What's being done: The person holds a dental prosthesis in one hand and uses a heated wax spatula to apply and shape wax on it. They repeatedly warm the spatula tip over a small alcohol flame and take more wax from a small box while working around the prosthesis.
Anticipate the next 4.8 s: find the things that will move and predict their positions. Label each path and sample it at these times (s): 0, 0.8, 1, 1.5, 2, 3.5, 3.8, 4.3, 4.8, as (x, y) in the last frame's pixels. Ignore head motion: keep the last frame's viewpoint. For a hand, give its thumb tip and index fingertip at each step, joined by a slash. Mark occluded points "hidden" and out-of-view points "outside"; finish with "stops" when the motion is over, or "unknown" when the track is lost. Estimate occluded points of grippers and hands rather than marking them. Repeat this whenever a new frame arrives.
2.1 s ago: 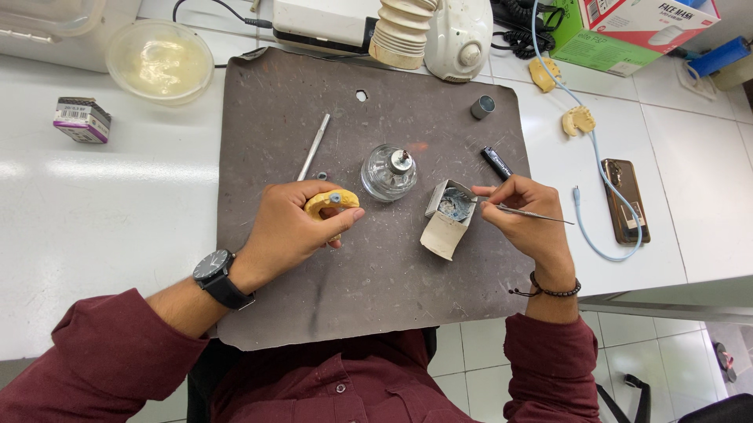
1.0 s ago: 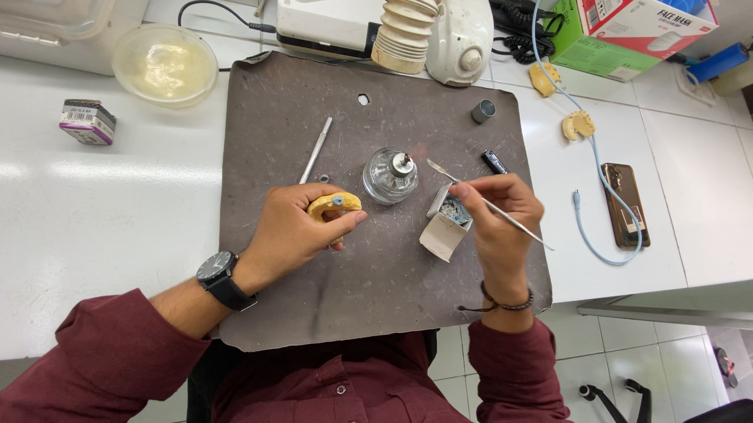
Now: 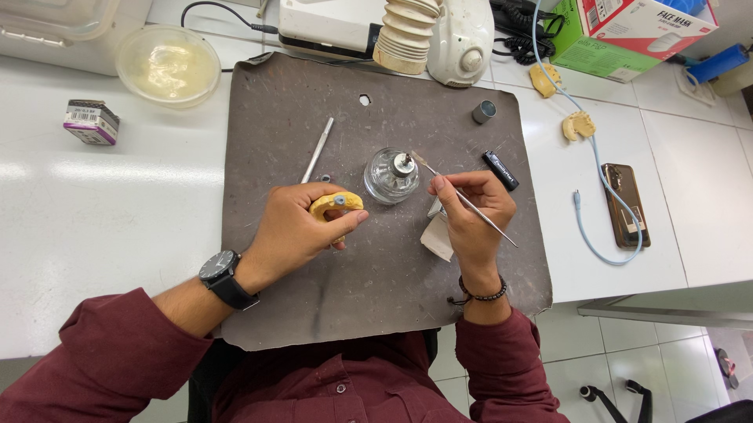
metal wax spatula: (464, 200) (518, 205) (519, 200) (438, 229) (422, 246) stops
right hand: (440, 180)/(447, 180) (488, 203)/(499, 206) (487, 199)/(500, 204) (407, 220)/(418, 218) (390, 220)/(403, 232) stops

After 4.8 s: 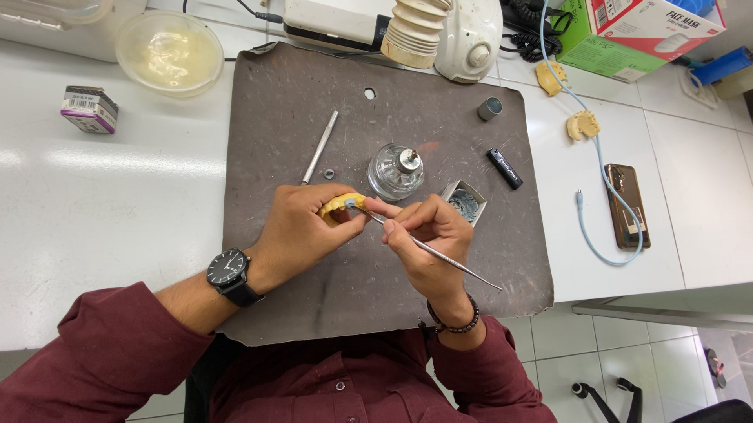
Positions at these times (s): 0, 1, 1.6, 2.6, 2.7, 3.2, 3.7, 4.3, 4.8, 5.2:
yellow dental model with blue wax: (342, 204) (341, 205) (343, 205) (325, 194) (326, 192) (330, 196) (328, 198) (331, 203) stops
metal wax spatula: (427, 247) (425, 247) (437, 249) hidden hidden hidden (442, 211) (436, 211) stops
left hand: (364, 219)/(363, 202) (365, 218)/(363, 202) (367, 218)/(363, 202) (352, 205)/(347, 197) (352, 204)/(349, 197) (358, 206)/(350, 193) (350, 203)/(341, 184) (355, 207)/(346, 190) (355, 213)/(347, 194) (358, 213)/(350, 194)
right hand: (392, 218)/(404, 231) (390, 219)/(402, 229) (402, 222)/(415, 230) outside (306, 416)/(288, 410) (483, 304)/(385, 263) (433, 195)/(442, 199) (420, 192)/(426, 190) stops

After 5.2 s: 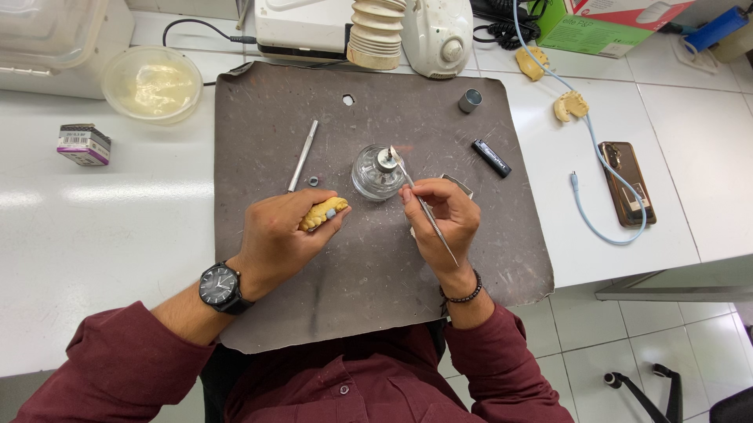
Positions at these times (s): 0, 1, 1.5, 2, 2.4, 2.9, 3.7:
metal wax spatula: (424, 207) (489, 175) (507, 197) (509, 192) (538, 196) (424, 249) (422, 251)
left hand: (347, 217)/(337, 200) (347, 210)/(336, 195) (343, 210)/(335, 193) (346, 212)/(337, 195) (350, 215)/(342, 196) (347, 228)/(346, 199) (350, 233)/(350, 206)
right hand: (407, 190)/(414, 188) (473, 178)/(475, 169) (477, 192)/(488, 197) (479, 189)/(491, 196) (496, 181)/(503, 183) (382, 224)/(400, 235) (376, 227)/(393, 239)

